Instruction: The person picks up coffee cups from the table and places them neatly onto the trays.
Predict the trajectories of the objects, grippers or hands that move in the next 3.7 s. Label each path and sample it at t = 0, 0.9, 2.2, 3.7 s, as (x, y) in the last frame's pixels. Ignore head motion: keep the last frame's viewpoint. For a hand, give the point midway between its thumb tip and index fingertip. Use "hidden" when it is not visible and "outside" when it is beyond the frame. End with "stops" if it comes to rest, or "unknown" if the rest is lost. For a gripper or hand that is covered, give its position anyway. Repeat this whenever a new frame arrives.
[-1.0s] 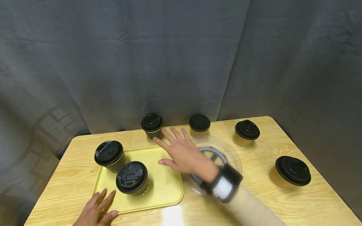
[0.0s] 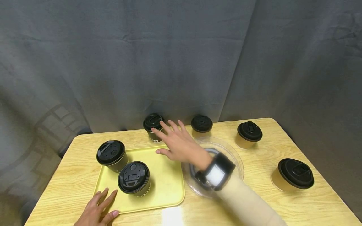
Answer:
right hand: (154, 141) (151, 136) (147, 131) (147, 128)

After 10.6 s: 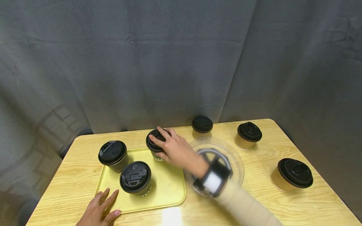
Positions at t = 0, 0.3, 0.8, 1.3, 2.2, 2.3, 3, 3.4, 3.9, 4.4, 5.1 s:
black coffee cup with black lid: (158, 144) (159, 146) (159, 149) stops
right hand: (152, 146) (153, 148) (153, 151) (151, 154) (150, 154) (151, 154) (150, 155) (149, 152) stops

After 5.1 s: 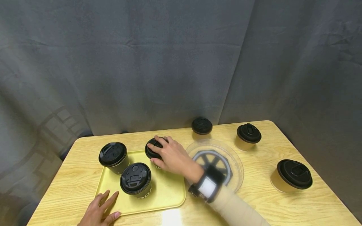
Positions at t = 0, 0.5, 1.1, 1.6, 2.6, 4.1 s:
right hand: (149, 153) (149, 153) (150, 153) (152, 153) (163, 146) (177, 134)

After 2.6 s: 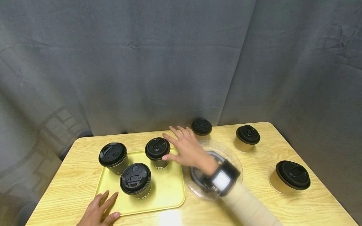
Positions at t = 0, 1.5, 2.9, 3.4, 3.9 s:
right hand: (163, 147) (177, 134) (187, 127) (191, 126) (193, 126)

